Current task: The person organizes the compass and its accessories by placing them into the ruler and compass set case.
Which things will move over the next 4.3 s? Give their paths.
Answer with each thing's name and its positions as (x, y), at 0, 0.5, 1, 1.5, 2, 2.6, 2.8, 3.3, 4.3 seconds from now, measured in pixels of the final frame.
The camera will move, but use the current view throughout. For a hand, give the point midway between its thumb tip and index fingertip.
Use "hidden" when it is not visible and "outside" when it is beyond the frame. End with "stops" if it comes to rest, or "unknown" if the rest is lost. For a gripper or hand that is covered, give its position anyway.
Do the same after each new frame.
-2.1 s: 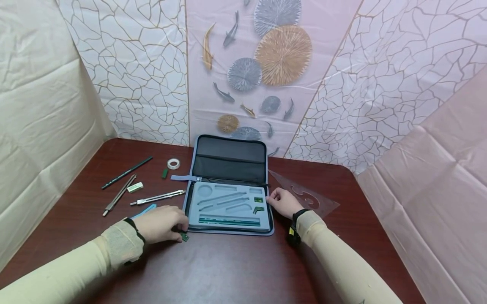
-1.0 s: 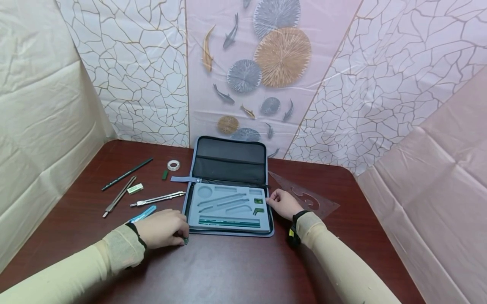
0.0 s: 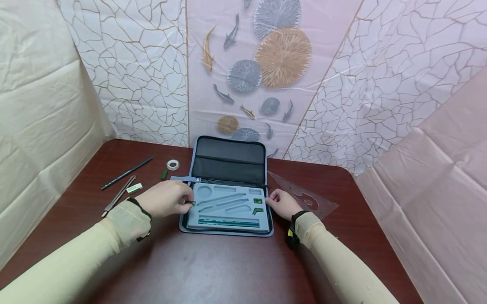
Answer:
small green compass accessory: (193, 203) (196, 199) (219, 190) (232, 187) stops
left hand: (197, 205) (203, 200) (224, 191) (234, 186) (239, 189) (235, 191) (235, 192) (235, 189) (175, 172)

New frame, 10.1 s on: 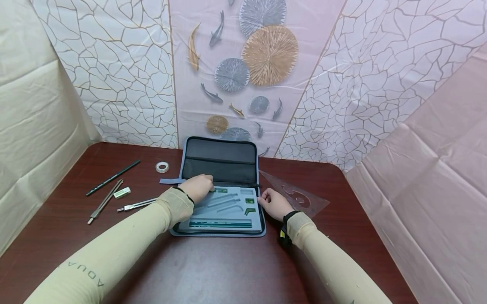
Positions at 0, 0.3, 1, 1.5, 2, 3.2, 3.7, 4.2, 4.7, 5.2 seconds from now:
white tape roll: (163, 167) (163, 167) (163, 167) (163, 167) (163, 167) (166, 170) (166, 172) (178, 175) (192, 186) (197, 192)
left hand: (216, 191) (216, 193) (213, 191) (187, 170) (172, 166) (173, 171) (172, 172) (186, 174) (201, 184) (206, 190)

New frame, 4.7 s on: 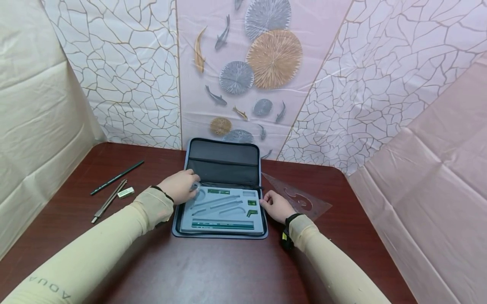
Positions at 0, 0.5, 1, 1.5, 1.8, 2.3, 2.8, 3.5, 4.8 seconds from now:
left hand: (204, 185) (208, 191) (209, 194) (209, 195) (209, 195) (206, 197) (204, 193) (163, 186) (140, 191)

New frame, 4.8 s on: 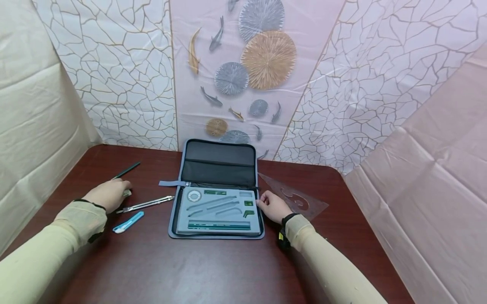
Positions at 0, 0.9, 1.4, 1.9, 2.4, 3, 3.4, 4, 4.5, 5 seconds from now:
white and green eraser: (127, 193) (171, 186) (215, 190) (235, 193) (244, 194) stops
left hand: (136, 192) (177, 186) (221, 188) (241, 191) (248, 192) (249, 194) (250, 195) (249, 194) (247, 197) (245, 199)

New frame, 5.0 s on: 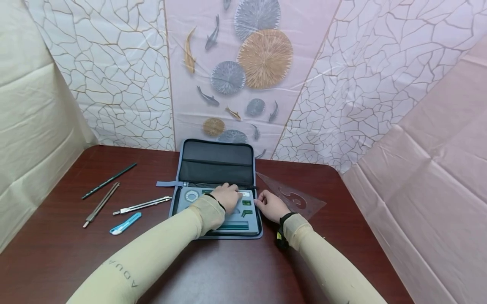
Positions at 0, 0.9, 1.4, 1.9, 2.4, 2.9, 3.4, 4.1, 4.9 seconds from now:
left hand: (243, 198) (202, 189) (171, 186) (155, 199) (146, 204) stops

